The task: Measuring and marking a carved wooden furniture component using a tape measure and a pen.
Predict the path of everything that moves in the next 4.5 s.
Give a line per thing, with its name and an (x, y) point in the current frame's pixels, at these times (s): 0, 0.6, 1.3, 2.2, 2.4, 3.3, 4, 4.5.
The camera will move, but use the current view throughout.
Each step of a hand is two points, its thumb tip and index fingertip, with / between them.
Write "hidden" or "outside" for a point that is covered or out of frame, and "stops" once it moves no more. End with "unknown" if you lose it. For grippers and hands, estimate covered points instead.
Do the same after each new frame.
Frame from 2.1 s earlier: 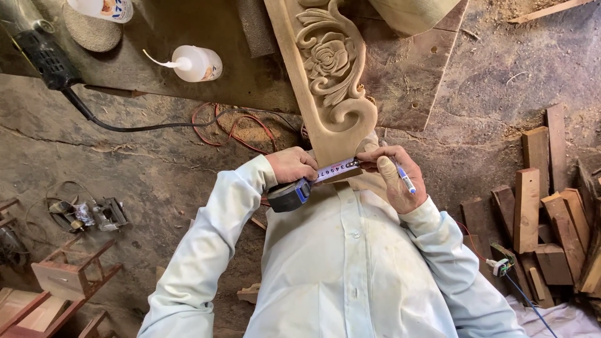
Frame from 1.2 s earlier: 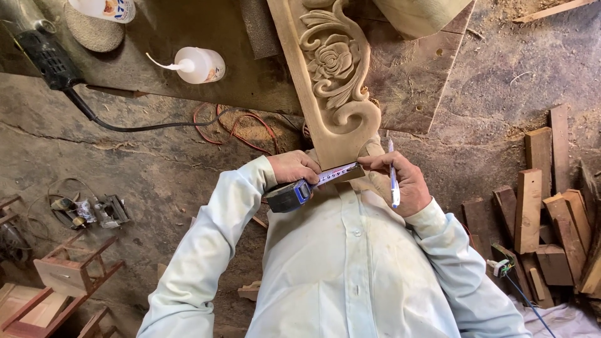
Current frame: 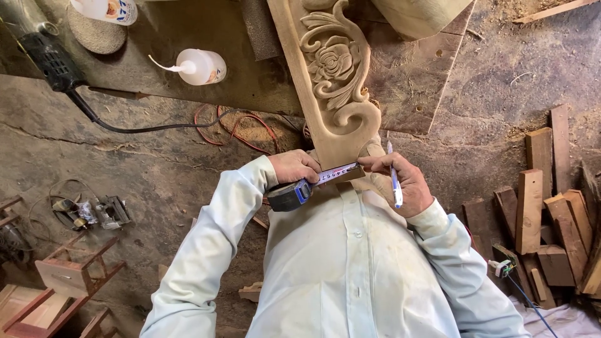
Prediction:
blue and black tape measure: (289, 195) (289, 196) (285, 204) (394, 119) (398, 109) (396, 113) (394, 117) (393, 119)
blue and white pen: (394, 176) (414, 181) (427, 172) (522, 61) (528, 33) (537, 6) (536, 8) (530, 12)
left hand: (319, 183)/(325, 183) (317, 181)/(325, 181) (317, 189)/(321, 188) (432, 78)/(435, 86) (432, 62)/(437, 70) (432, 57)/(443, 60) (426, 58)/(442, 54) (424, 64)/(439, 55)
right hand: (368, 175)/(371, 168) (385, 158)/(376, 153) (393, 154)/(382, 146) (474, 42)/(461, 45) (477, 28)/(464, 30) (477, 19)/(473, 7) (476, 25)/(470, 12) (477, 33)/(468, 19)

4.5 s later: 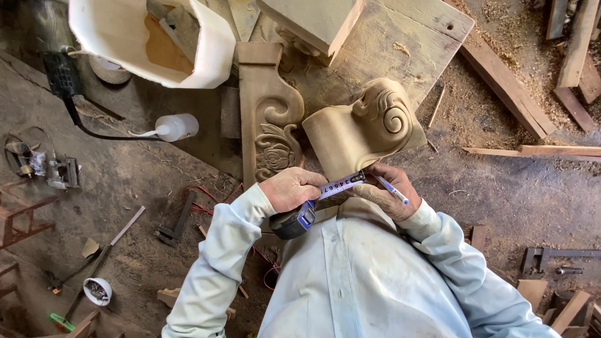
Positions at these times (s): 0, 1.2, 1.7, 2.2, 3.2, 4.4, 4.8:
blue and black tape measure: (293, 220) (241, 266) (241, 251) (274, 164) (254, 152) stops
blue and white pen: (392, 189) hidden hidden (473, 147) (423, 88) outside outside
carved wooden scroll corbel: (310, 26) (310, 26) (310, 26) (310, 26) (310, 26) outside (370, 8)
left hand: (318, 195)/(332, 191) (242, 234)/(253, 227) (242, 219)/(257, 212) (264, 134)/(259, 142) (306, 167)/(301, 104) outside outside/(316, 20)

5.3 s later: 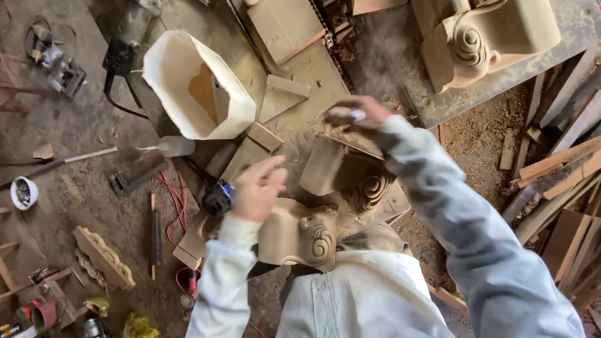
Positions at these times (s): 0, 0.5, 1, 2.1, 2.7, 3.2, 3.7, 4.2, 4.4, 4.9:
blue and white pen: (353, 114) (393, 169) (392, 158) (353, 173) (385, 200) (381, 198) (378, 202) stops
carved wooden scroll corbel: (298, 234) (304, 232) (325, 221) (273, 263) (302, 214) (309, 207) (312, 202) stops
carved wooden scroll corbel: (346, 176) (345, 168) (333, 163) (335, 191) (353, 223) (354, 228) (350, 228) (352, 224) (349, 225) (348, 228)
left hand: (285, 174)/(284, 159) (290, 217)/(281, 198) (304, 223)/(278, 196) (291, 290)/(254, 279) (310, 243)/(276, 225) (319, 251)/(285, 220) (317, 246)/(290, 217) (314, 246)/(295, 216) (314, 246)/(295, 215) (313, 250)/(289, 216)
right hand: (327, 123)/(329, 112) (359, 172)/(379, 142) (365, 150)/(387, 124) (338, 201)/(330, 168) (366, 218)/(362, 175) (365, 220)/(352, 176) (366, 222)/(354, 178) (369, 217)/(359, 176) (360, 221)/(350, 177) (360, 214)/(357, 170)

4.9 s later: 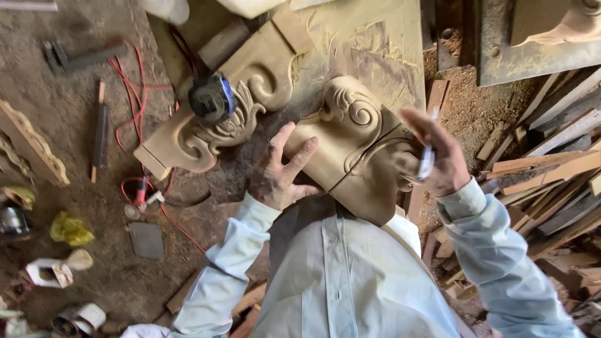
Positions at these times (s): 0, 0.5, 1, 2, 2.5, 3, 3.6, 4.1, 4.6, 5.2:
blue and white pen: (427, 153) (411, 209) (398, 204) (390, 212) (372, 184) (367, 183) (462, 167) (446, 146) (442, 143) (438, 159)
carved wooden scroll corbel: (336, 131) (335, 134) (342, 138) (335, 135) (362, 89) (377, 83) (383, 80) (383, 80) (372, 80) (374, 79)
carved wooden scroll corbel: (377, 172) (388, 178) (386, 178) (388, 179) (377, 164) (364, 151) (377, 148) (362, 150) (372, 153) (375, 154)
left hand: (325, 187)/(315, 140) (319, 157)/(314, 114) (327, 165)/(327, 116) (322, 168)/(322, 117) (342, 116)/(362, 68) (361, 112)/(377, 43) (337, 182)/(307, 170) (340, 179)/(308, 160) (357, 181)/(324, 146) (355, 165)/(317, 112)
right hand: (394, 159)/(411, 105) (392, 187)/(431, 167) (389, 183)/(419, 173) (380, 194)/(408, 182) (371, 163)/(389, 164) (356, 166)/(370, 161) (459, 151)/(438, 142) (437, 128)/(422, 120) (413, 137)/(426, 105) (418, 134)/(429, 108)

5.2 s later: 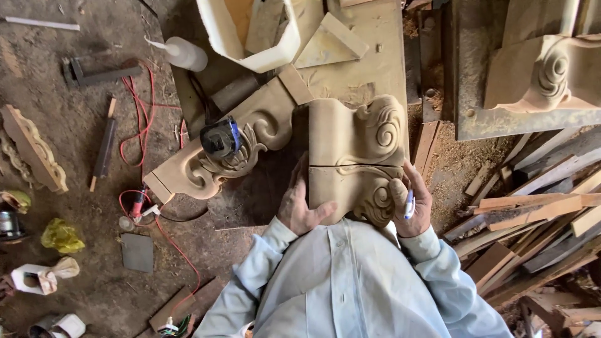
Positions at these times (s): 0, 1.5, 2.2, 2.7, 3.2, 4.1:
blue and white pen: (409, 204) (409, 208) (407, 204) (410, 199) (411, 198) (419, 222)
triangular try square with wooden base: (332, 44) (332, 44) (332, 44) (341, 57) (336, 103) (287, 182)
left hand: (336, 205)/(307, 156) (332, 199)/(305, 150) (260, 127)/(259, 118) (343, 66)/(358, 26) (354, 117)/(336, 70) (284, 195)/(275, 183)
right hand: (393, 180)/(404, 159) (400, 181)/(406, 164) (399, 181)/(408, 164) (395, 182)/(402, 163) (394, 180)/(403, 158) (391, 197)/(378, 170)

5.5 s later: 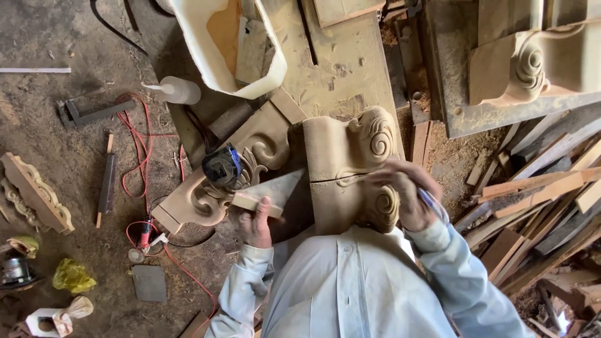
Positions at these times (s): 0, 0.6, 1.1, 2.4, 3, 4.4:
blue and white pen: (432, 204) (409, 183) (411, 219) (394, 297) (390, 279) (404, 270)
carved wooden scroll corbel: (353, 204) (357, 202) (358, 214) (357, 224) stops
triangular try square with wooden base: (268, 194) (277, 201) (278, 202) (273, 233) (270, 226) (286, 236)
left hand: (262, 197)/(264, 206) (282, 213)/(268, 213) (347, 245)/(311, 206) (288, 249)/(268, 226) (248, 222)/(261, 229) (229, 212)/(207, 173)
right hand: (392, 172)/(379, 163) (380, 177)/(393, 160) (380, 211)/(398, 175) (392, 268)/(392, 262) (379, 255)/(384, 252) (392, 248)/(402, 252)

